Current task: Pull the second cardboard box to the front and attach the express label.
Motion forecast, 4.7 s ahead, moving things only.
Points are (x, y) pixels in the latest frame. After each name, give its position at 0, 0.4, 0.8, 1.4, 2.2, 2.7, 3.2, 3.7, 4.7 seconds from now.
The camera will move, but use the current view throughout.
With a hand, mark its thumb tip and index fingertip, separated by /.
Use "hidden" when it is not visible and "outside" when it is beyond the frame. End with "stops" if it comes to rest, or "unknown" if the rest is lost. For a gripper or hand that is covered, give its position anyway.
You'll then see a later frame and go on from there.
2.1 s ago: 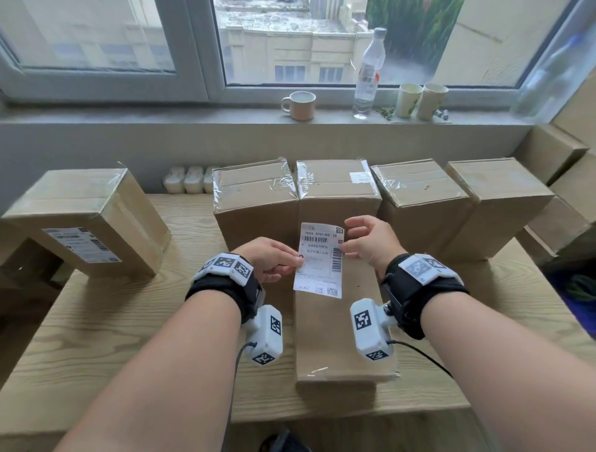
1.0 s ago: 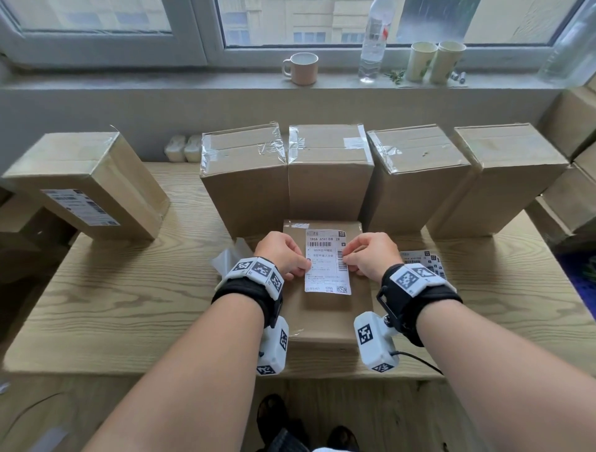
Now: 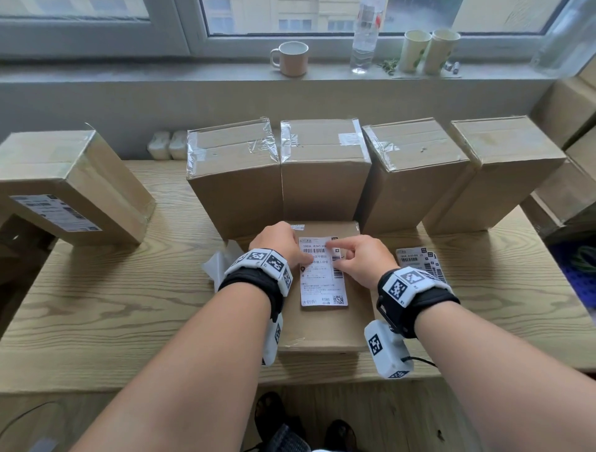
brown cardboard box: (321, 289) (321, 289) (321, 289) (321, 288) (297, 304) (165, 281) (142, 247) (146, 218) (159, 190)
white express label: (322, 271) (322, 272) (322, 272) (322, 271) (292, 290) (153, 264) (133, 243) (137, 231) (152, 219)
left hand: (314, 258)/(296, 253) (305, 236)/(285, 243) (310, 254)/(281, 245) (318, 311)/(277, 246) (260, 248)/(242, 277) (86, 207)/(79, 245) (79, 199)/(68, 220) (92, 208)/(83, 213) (116, 225)/(101, 216)
right hand: (333, 257)/(325, 240) (333, 248)/(333, 227) (332, 260)/(355, 223) (330, 309)/(361, 261) (306, 264)/(336, 274) (151, 236)/(204, 242) (130, 225)/(172, 224) (147, 212)/(169, 212) (166, 230)/(192, 209)

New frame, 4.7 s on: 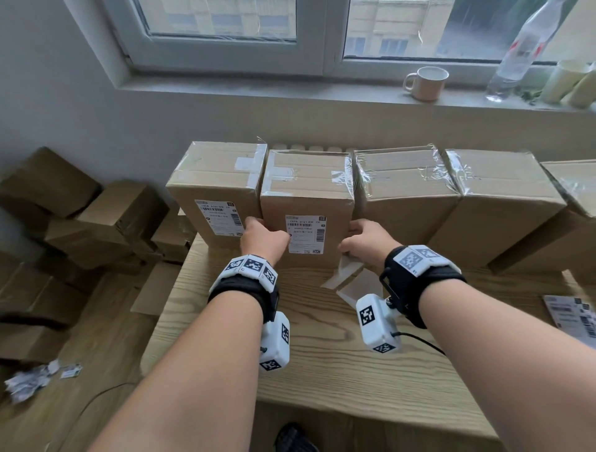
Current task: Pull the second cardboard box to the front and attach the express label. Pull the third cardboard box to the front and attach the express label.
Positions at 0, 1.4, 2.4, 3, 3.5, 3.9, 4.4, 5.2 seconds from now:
brown cardboard box: (307, 205) (289, 205) stops
brown cardboard box: (402, 194) (409, 218) (461, 273) (494, 343) (507, 355) (501, 354) stops
white express label: hidden hidden hidden hidden hidden (582, 314) (562, 316) outside
left hand: (281, 237)/(263, 226) (388, 243)/(392, 240) (422, 195)/(390, 177) (457, 249)/(423, 250) (473, 283)/(445, 275) (473, 270)/(452, 277) (482, 271)/(455, 278) (476, 259)/(471, 254)
right hand: (333, 249)/(344, 228) (456, 251)/(450, 236) (510, 187)/(530, 205) (524, 243)/(547, 269) (544, 291)/(544, 301) (564, 319)/(568, 314) (564, 351)/(573, 331) outside

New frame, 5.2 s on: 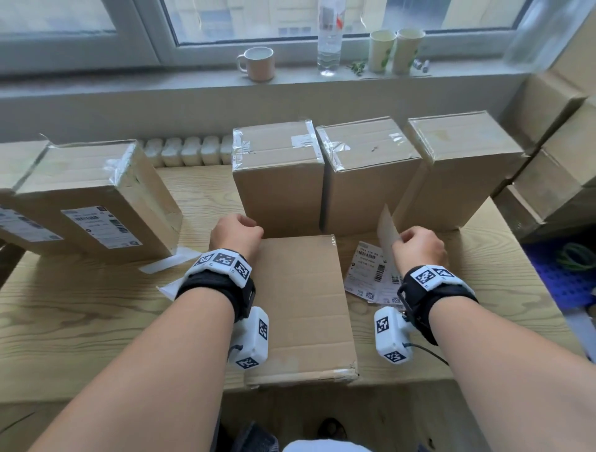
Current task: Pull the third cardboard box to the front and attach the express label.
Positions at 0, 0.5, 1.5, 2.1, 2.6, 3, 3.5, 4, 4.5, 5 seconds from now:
white express label: (388, 235) (337, 237) (326, 255) (328, 256) (328, 257) (321, 255) (308, 241) (303, 240) (298, 232) (262, 223)
translucent label backing paper: hidden hidden hidden hidden hidden hidden (290, 241) (280, 241) (248, 237) (194, 267)
left hand: (257, 227)/(256, 223) (328, 251)/(322, 242) (291, 237)/(296, 243) (295, 236)/(297, 242) (293, 239)/(298, 245) (295, 233)/(298, 237) (272, 231)/(273, 233) (276, 237)/(274, 233) (220, 235)/(235, 236) (188, 247)/(194, 248)
right hand: (402, 243)/(399, 240) (347, 214)/(339, 219) (322, 230)/(322, 235) (323, 231)/(322, 234) (323, 232)/(321, 234) (297, 228)/(306, 224) (306, 232)/(306, 235) (325, 224)/(315, 220) (302, 224)/(310, 208) (264, 216)/(267, 213)

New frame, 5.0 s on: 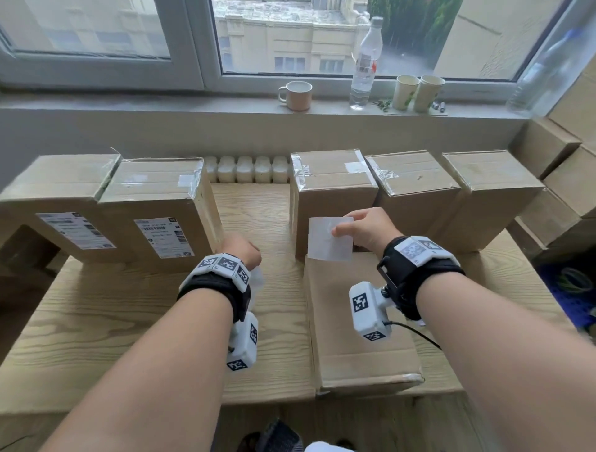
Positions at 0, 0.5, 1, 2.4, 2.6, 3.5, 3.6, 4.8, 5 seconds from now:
white express label: (330, 239) (330, 230) (326, 227) (359, 297) (358, 299) (357, 301) (358, 301) (354, 307) (355, 306)
translucent label backing paper: (255, 278) (282, 269) stops
left hand: (252, 258)/(256, 260) (316, 209)/(312, 230) (316, 245)/(312, 237) (349, 309)/(337, 296) (349, 310)/(337, 298) (354, 307)/(327, 297) (352, 308)/(323, 298) (339, 277)/(300, 262) (346, 293)/(303, 274)
right hand: (332, 232)/(334, 230) (330, 224)/(322, 223) (339, 234)/(351, 242) (372, 302)/(366, 286) (371, 303)/(366, 287) (362, 305)/(367, 288) (364, 304)/(378, 290) (359, 273)/(382, 268) (363, 288)/(386, 286)

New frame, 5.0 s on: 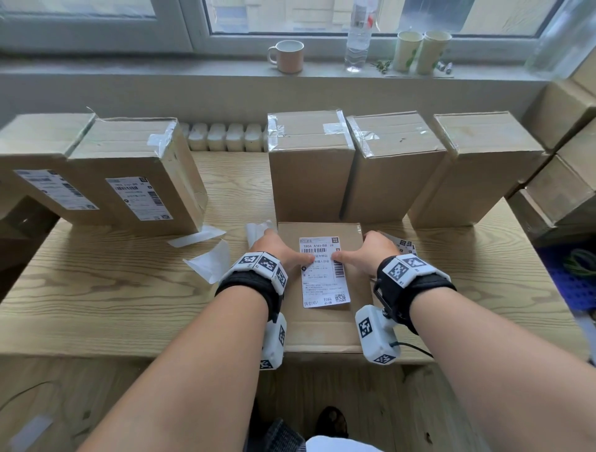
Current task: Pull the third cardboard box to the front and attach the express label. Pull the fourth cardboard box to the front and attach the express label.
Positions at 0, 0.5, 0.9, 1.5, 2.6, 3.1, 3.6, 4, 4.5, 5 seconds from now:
brown cardboard box: (322, 291) (323, 294) (326, 297) (320, 299) (201, 159) (207, 132) (218, 138) (217, 161) stops
white express label: (139, 199) (139, 199) (139, 199) (139, 199) (219, 156) (220, 162) (228, 169) (224, 187) (217, 189) (217, 189)
white express label: (324, 271) (329, 275) (329, 275) (325, 283) (199, 150) (209, 155) (221, 164) (221, 184) (217, 189) (217, 189)
left hand: (315, 258)/(276, 239) (315, 306)/(277, 240) (315, 309)/(283, 250) (301, 242)/(271, 251) (171, 124)/(140, 119) (164, 147)/(156, 129) (169, 123)/(173, 149) (174, 142)/(169, 156) (180, 132)/(186, 131) (293, 135)/(288, 141)
right hand: (332, 253)/(358, 253) (329, 299)/(372, 257) (337, 313)/(357, 268) (334, 243)/(366, 272) (205, 114)/(238, 130) (201, 102)/(238, 138) (254, 124)/(262, 139) (252, 143)/(264, 152) (264, 137)/(269, 147) (351, 138)/(345, 146)

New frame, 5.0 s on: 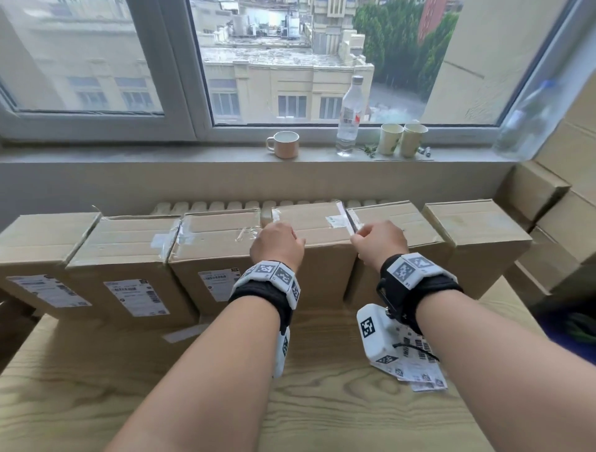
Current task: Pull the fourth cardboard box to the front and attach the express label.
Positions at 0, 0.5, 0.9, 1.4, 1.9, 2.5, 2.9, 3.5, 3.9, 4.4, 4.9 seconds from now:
brown cardboard box: (315, 247) (325, 257) (327, 273) (342, 365) (322, 393) (330, 377) stops
white express label: (410, 359) (410, 359) (410, 359) (410, 359) (410, 359) (410, 359) (388, 341) (382, 331) (384, 321) (366, 291) (348, 287)
left hand: (299, 233)/(293, 237) (304, 262)/(271, 250) (302, 276)/(273, 277) (299, 270)/(274, 288) (290, 333)/(266, 331) (318, 332)/(274, 323) (307, 337)/(282, 339) (305, 335)/(286, 338) (320, 334)/(279, 328) (336, 288)/(334, 298) (345, 284)/(347, 297)
right hand: (355, 236)/(349, 242) (364, 257)/(366, 260) (347, 278)/(367, 285) (348, 271)/(376, 281) (345, 318)/(353, 321) (385, 325)/(380, 326) (379, 359)/(392, 335) (377, 364)/(390, 337) (395, 332)/(396, 331) (378, 291)/(382, 300) (352, 287)/(354, 294)

